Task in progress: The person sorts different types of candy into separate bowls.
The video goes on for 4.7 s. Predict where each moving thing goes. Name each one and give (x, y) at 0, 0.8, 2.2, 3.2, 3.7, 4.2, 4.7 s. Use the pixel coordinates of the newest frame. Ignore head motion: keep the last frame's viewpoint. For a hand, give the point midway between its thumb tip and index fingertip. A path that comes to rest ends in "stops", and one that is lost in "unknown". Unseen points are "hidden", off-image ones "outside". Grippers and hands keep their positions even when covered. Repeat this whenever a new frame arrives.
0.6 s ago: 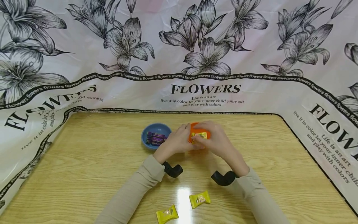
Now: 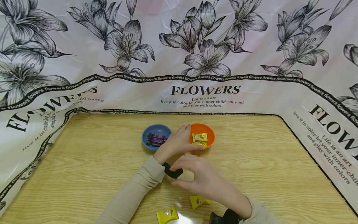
yellow wrapped candy: (167, 215) (163, 216) (169, 184) (200, 132) (196, 135) stops
right hand: (175, 177) (168, 213) (177, 185) (204, 132) (201, 136) (202, 136) (198, 145)

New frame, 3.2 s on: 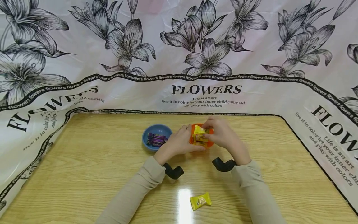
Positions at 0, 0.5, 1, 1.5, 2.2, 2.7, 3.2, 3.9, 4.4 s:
yellow wrapped candy: (200, 201) (200, 201) (200, 201) (200, 201) (200, 201) (201, 201) (201, 194) (203, 143) (200, 138)
right hand: (206, 131) (202, 135) (203, 136) (200, 144) (203, 200) (202, 202) (202, 195) (205, 145) (204, 139)

